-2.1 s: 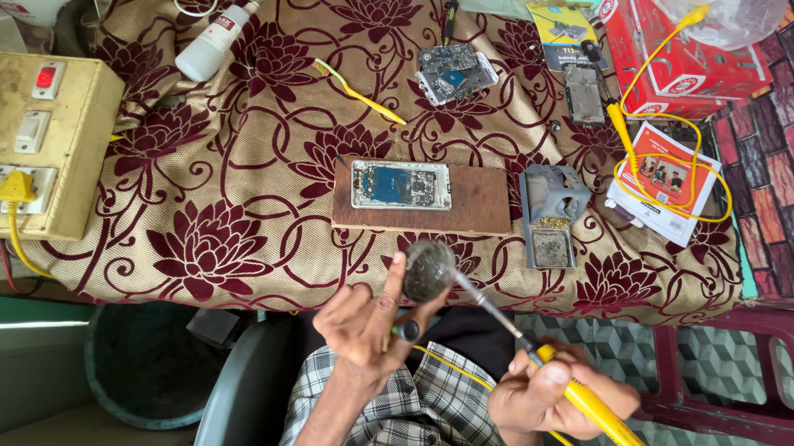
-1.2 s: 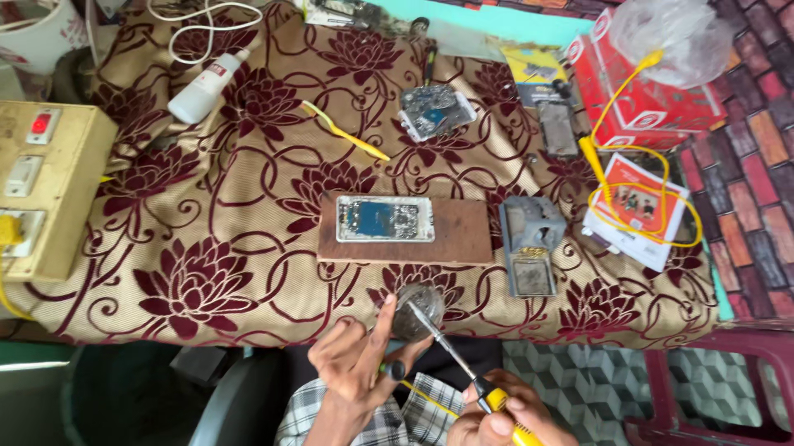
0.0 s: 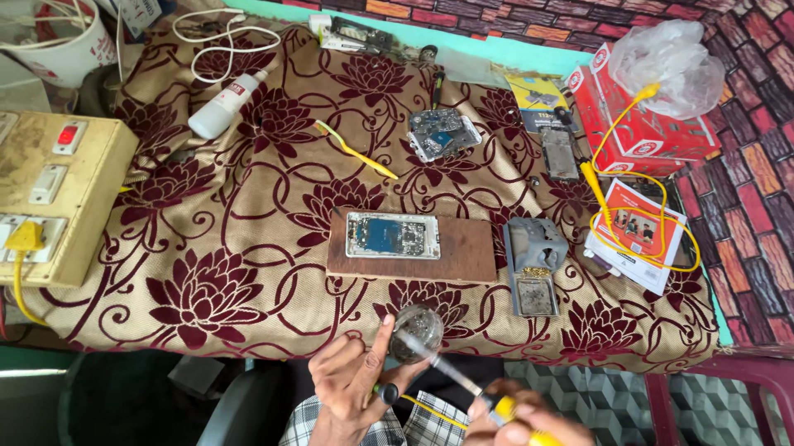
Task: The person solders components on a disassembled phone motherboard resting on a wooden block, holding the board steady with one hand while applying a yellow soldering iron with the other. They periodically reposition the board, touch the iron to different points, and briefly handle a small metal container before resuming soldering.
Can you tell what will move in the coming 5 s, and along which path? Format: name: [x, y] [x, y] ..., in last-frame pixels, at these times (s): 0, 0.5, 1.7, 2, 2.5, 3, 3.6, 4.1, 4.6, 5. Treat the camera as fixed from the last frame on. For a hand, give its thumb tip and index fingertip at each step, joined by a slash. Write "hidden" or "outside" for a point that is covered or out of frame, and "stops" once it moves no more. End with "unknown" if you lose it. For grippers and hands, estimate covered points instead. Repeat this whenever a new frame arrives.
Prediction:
yellow soldering iron: [502, 408] [494, 441] [535, 384] [529, 305] [518, 268] [514, 272] [510, 274] [511, 272] [506, 266] [507, 265]
small round metal container: [416, 333] [405, 331] [395, 310] [298, 234] stops
black and green screwdriver: [385, 391] [378, 399] [365, 356] [270, 248] [281, 250] [365, 224] [372, 227] [370, 233] [383, 193] [383, 201]
left hand: [419, 355]/[386, 315] [406, 352]/[375, 318] [409, 318]/[372, 316] [317, 236]/[271, 250] [340, 260]/[270, 221] [373, 290]/[350, 237] [374, 288]/[357, 239] [391, 283]/[378, 230] [387, 193]/[403, 195] [388, 201]/[401, 211]
right hand: [500, 403]/[517, 403] [501, 430]/[521, 427] [565, 382]/[554, 381] [552, 301]/[543, 302] [532, 260]/[524, 265] [525, 264]/[520, 269] [527, 266]/[523, 271] [520, 266]/[520, 272] [514, 258]/[516, 262] [516, 258]/[516, 263]

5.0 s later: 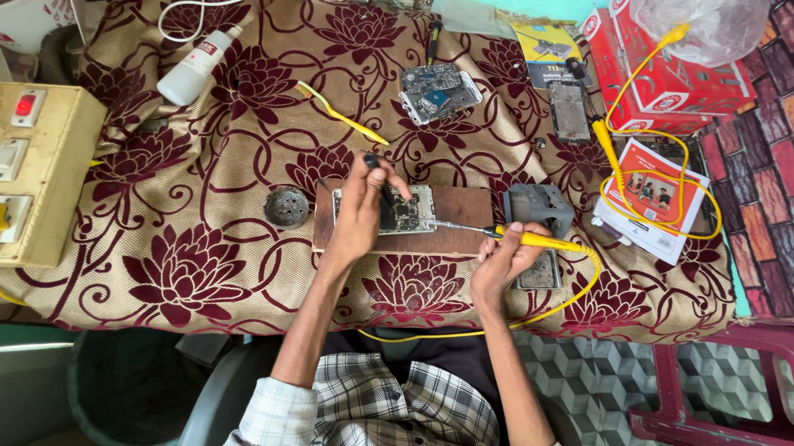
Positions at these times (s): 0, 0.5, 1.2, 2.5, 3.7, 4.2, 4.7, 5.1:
yellow soldering iron: [509, 233] [510, 235] [508, 235] [617, 284] [512, 245] stops
black and green screwdriver: [371, 166] [363, 175] [366, 187] stops
left hand: [376, 166]/[391, 177] [371, 177]/[385, 185] [374, 187]/[386, 199] stops
right hand: [518, 225]/[519, 230] [519, 229]/[520, 235] [519, 228]/[518, 233] [656, 289]/[613, 293] [528, 241]/[532, 240] [536, 243]/[540, 240] [528, 237]/[532, 237] [528, 242]/[539, 239]

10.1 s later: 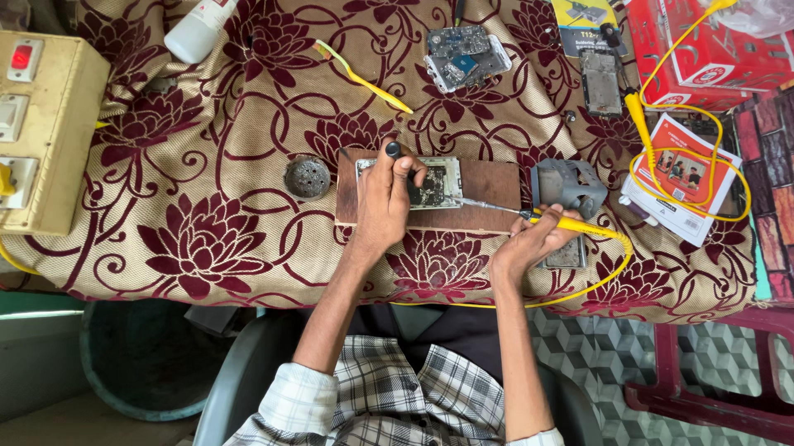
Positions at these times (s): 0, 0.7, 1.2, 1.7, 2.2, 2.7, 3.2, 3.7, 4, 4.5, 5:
right hand: [554, 212]/[563, 212] [576, 207]/[567, 204] [573, 202]/[572, 197] [574, 203]/[569, 199] [574, 203]/[566, 198] [573, 200]/[564, 198] stops

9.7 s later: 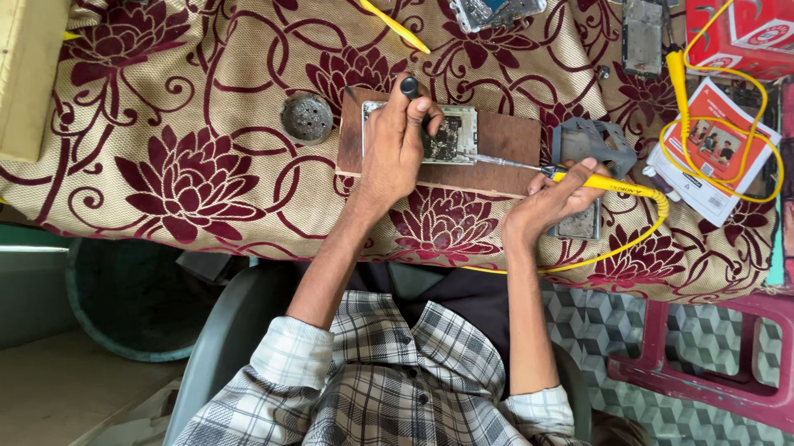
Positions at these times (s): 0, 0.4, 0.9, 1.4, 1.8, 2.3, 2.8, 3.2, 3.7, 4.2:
yellow soldering iron: [561, 176] [560, 173] [559, 170] [557, 170] [558, 172] [556, 176] [558, 181] [558, 177] [559, 182] [565, 194]
black and green screwdriver: [409, 89] [410, 90] [409, 89] [408, 90] [408, 91] [408, 93] [407, 98] [408, 98] [410, 87] [431, 108]
left hand: [422, 95]/[425, 109] [422, 97]/[427, 107] [419, 96]/[427, 105] [417, 95]/[426, 108] [415, 96]/[425, 109] [417, 98]/[425, 114] [417, 100]/[421, 118] [419, 102]/[425, 121] [418, 90]/[424, 113] [441, 114]/[436, 130]
right hand: [593, 165]/[585, 167] [593, 161]/[585, 161] [589, 159]/[584, 159] [586, 161]/[583, 161] [587, 162]/[583, 162] [586, 166]/[581, 167] [589, 171]/[583, 167] [586, 166]/[582, 165] [589, 170]/[584, 169] [600, 189]/[590, 185]

